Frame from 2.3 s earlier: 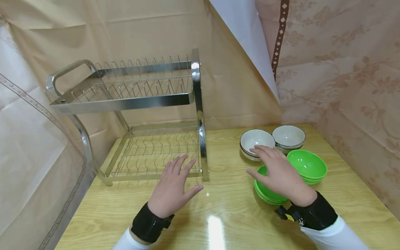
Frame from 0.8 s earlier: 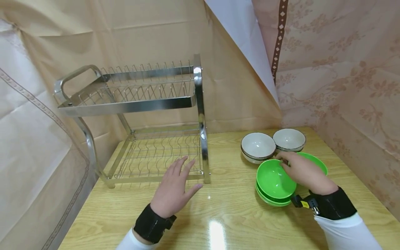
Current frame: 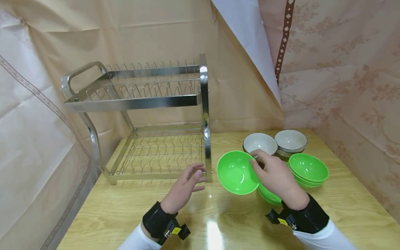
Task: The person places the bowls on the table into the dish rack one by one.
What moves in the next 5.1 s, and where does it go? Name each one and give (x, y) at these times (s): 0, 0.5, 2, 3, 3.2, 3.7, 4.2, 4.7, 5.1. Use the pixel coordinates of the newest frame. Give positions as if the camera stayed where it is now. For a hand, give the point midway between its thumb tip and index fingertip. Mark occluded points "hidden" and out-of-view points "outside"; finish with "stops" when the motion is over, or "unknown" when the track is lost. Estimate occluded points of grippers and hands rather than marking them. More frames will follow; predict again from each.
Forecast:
green plastic bowl: (238, 172) (216, 175) (178, 151) (188, 132) (190, 132) (194, 132) stops
left hand: (203, 167) (202, 166) (170, 151) (187, 131) (190, 131) (191, 133) (190, 134) (193, 135) (199, 154)
right hand: (251, 159) (229, 161) (193, 190) (182, 199) (182, 199) (184, 199) (184, 198) (190, 196) (204, 191)

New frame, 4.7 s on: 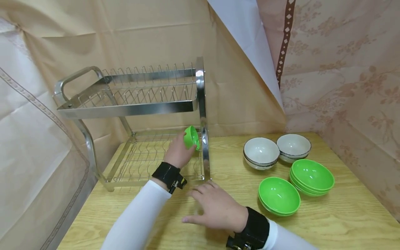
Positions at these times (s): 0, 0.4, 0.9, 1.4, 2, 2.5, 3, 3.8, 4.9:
green plastic bowl: (279, 195) (279, 195) (279, 195) (279, 195) (280, 198) (266, 187) (263, 182) (250, 180) (218, 192)
green plastic bowl: hidden hidden hidden hidden hidden (271, 209) (265, 193) stops
left hand: (191, 140) (196, 160) (207, 176) (208, 178) (207, 178) (207, 179) (207, 179) (205, 176) (205, 181)
right hand: (186, 206) (201, 200) (242, 184) (267, 178) (275, 180) (273, 174) (274, 171) (265, 168) (231, 173)

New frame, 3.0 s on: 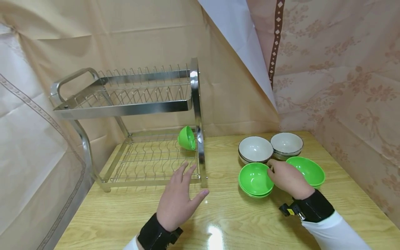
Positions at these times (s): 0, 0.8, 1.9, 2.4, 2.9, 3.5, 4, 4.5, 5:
green plastic bowl: (256, 178) (243, 176) (213, 187) (173, 168) (162, 146) (167, 139) (171, 138) stops
left hand: (202, 177) (200, 174) (200, 179) (163, 166) (157, 145) (166, 138) (168, 137) (168, 138) (173, 142)
right hand: (268, 169) (258, 165) (225, 171) (207, 182) (170, 205) (171, 205) (174, 203) (174, 204) (186, 202)

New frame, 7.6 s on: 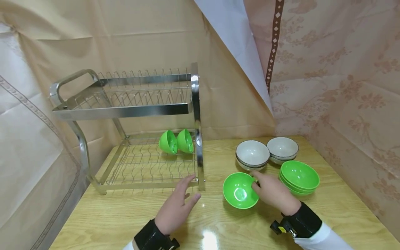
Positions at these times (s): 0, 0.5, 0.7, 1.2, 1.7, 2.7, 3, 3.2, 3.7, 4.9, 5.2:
green plastic bowl: (241, 190) (225, 201) (222, 203) (221, 205) (184, 187) (147, 146) (149, 143) (150, 141) stops
left hand: (199, 183) (205, 189) (207, 192) (207, 197) (172, 188) (146, 144) (149, 141) (152, 140) (154, 139) (165, 151) (191, 181)
right hand: (251, 178) (236, 186) (234, 188) (231, 189) (211, 196) (163, 207) (165, 207) (165, 207) (165, 206) (180, 206) (211, 201)

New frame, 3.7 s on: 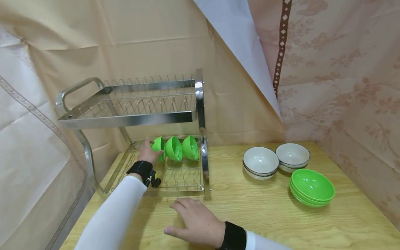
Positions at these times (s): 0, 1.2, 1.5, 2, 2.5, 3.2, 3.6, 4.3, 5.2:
white ceramic bowl with dark rim: (261, 161) (261, 161) (261, 161) (261, 161) (261, 161) (259, 158) (260, 159) (259, 158) (215, 198)
left hand: (158, 146) (169, 158) (195, 190) (215, 199) (211, 196) (210, 193) (207, 191) (208, 192) (202, 187)
right hand: (169, 216) (184, 217) (216, 212) (237, 198) (244, 168) (253, 172) (254, 170) (258, 161) (218, 213)

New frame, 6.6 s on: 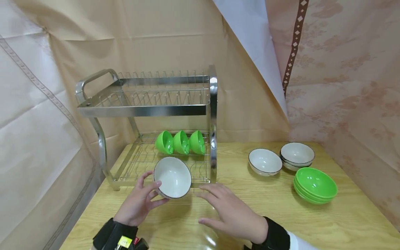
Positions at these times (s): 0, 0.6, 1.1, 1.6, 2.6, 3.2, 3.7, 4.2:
white ceramic bowl with dark rim: (172, 177) (141, 148) (142, 140) (145, 138) (149, 139) stops
left hand: (159, 177) (136, 146) (142, 139) (146, 139) (146, 135) (146, 134) (157, 138) (204, 178)
right hand: (198, 207) (173, 202) (176, 207) (176, 210) (182, 210) (184, 211) (199, 204) (236, 188)

